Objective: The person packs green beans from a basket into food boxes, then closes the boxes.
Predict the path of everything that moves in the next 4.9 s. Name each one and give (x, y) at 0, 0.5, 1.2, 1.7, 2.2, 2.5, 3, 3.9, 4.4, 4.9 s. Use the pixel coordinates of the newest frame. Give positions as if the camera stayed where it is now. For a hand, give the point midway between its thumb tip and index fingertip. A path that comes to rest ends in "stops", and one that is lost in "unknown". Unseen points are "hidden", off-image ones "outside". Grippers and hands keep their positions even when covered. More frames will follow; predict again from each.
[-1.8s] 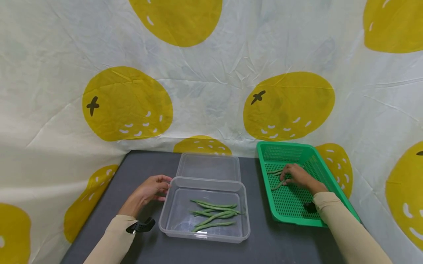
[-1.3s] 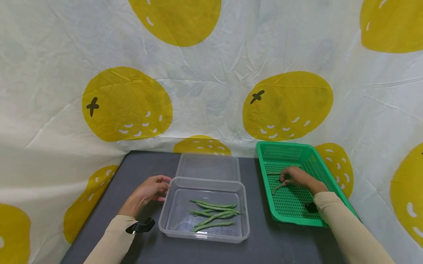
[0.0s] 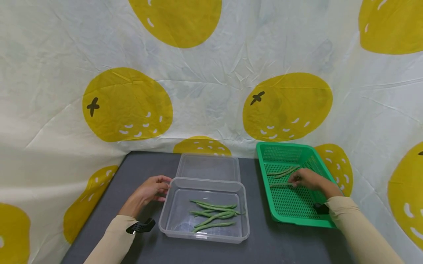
green bean: (286, 186) (285, 179) (283, 173) (279, 173) (268, 174) (259, 176) (245, 180) (224, 188) (211, 204) (211, 204)
right hand: (296, 186) (297, 183) (296, 181) (291, 179) (280, 180) (271, 183) (256, 186) (237, 193) (233, 192) (241, 190)

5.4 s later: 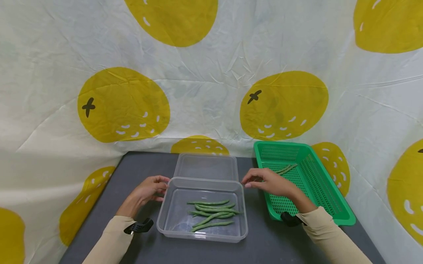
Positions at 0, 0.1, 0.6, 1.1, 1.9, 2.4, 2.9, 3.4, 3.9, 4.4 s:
green bean: (286, 171) (286, 171) (286, 171) (286, 171) (286, 171) (283, 172) (288, 176) (285, 178) stops
right hand: (250, 186) (252, 185) (263, 180) (275, 173) (284, 170) (288, 174) (293, 178) (288, 180) (291, 184) (291, 183)

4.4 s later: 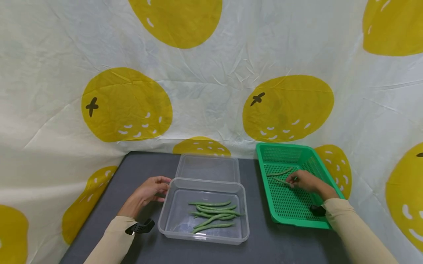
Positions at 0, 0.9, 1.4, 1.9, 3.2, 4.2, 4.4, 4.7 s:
green bean: (286, 183) (283, 177) (278, 175) (268, 176) (244, 181) (221, 192) (215, 195) (211, 195)
right hand: (293, 186) (289, 180) (285, 180) (275, 180) (249, 185) (227, 196) (225, 193) (230, 191)

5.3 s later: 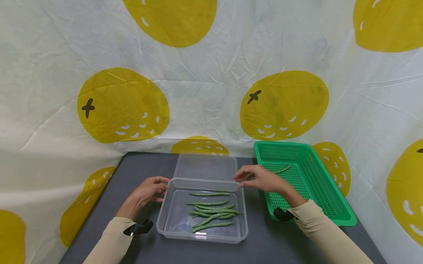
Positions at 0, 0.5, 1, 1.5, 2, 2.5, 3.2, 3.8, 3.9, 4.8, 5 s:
green bean: (280, 172) (280, 172) (280, 172) (280, 172) (280, 172) (279, 175) (280, 183) (280, 184) (280, 184) (283, 182) (282, 180)
right hand: (241, 184) (255, 173) (268, 165) (277, 168) (281, 171) (282, 174) (284, 181) (285, 186) (285, 186) (287, 183) (286, 182)

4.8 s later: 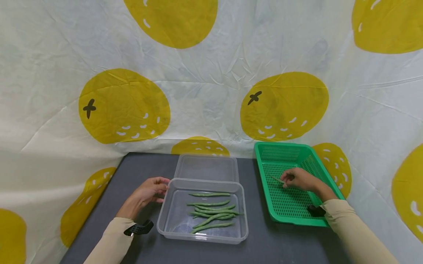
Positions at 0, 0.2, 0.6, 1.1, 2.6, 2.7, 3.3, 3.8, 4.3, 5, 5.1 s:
green bean: (282, 182) (281, 180) (280, 177) (275, 174) (242, 182) (239, 182) (220, 191) (216, 204) (216, 209) stops
right hand: (287, 184) (286, 183) (284, 180) (278, 177) (245, 185) (242, 186) (226, 196) (217, 201) (223, 186) (238, 161) (239, 160)

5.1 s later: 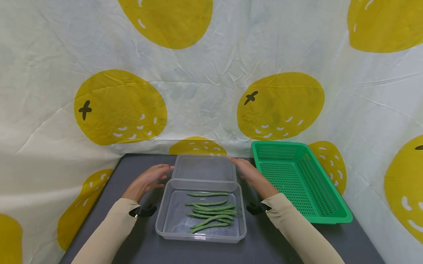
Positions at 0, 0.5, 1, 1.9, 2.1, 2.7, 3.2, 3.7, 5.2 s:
clear plastic lid: (204, 170) (205, 170) (204, 169) (203, 160) (203, 159) (203, 159) (205, 162) (205, 170) (202, 209)
left hand: (175, 169) (177, 164) (176, 163) (172, 155) (172, 155) (169, 158) (170, 160) (170, 165) (169, 186)
right hand: (236, 160) (240, 161) (239, 163) (241, 157) (242, 157) (247, 157) (247, 163) (246, 162) (241, 186)

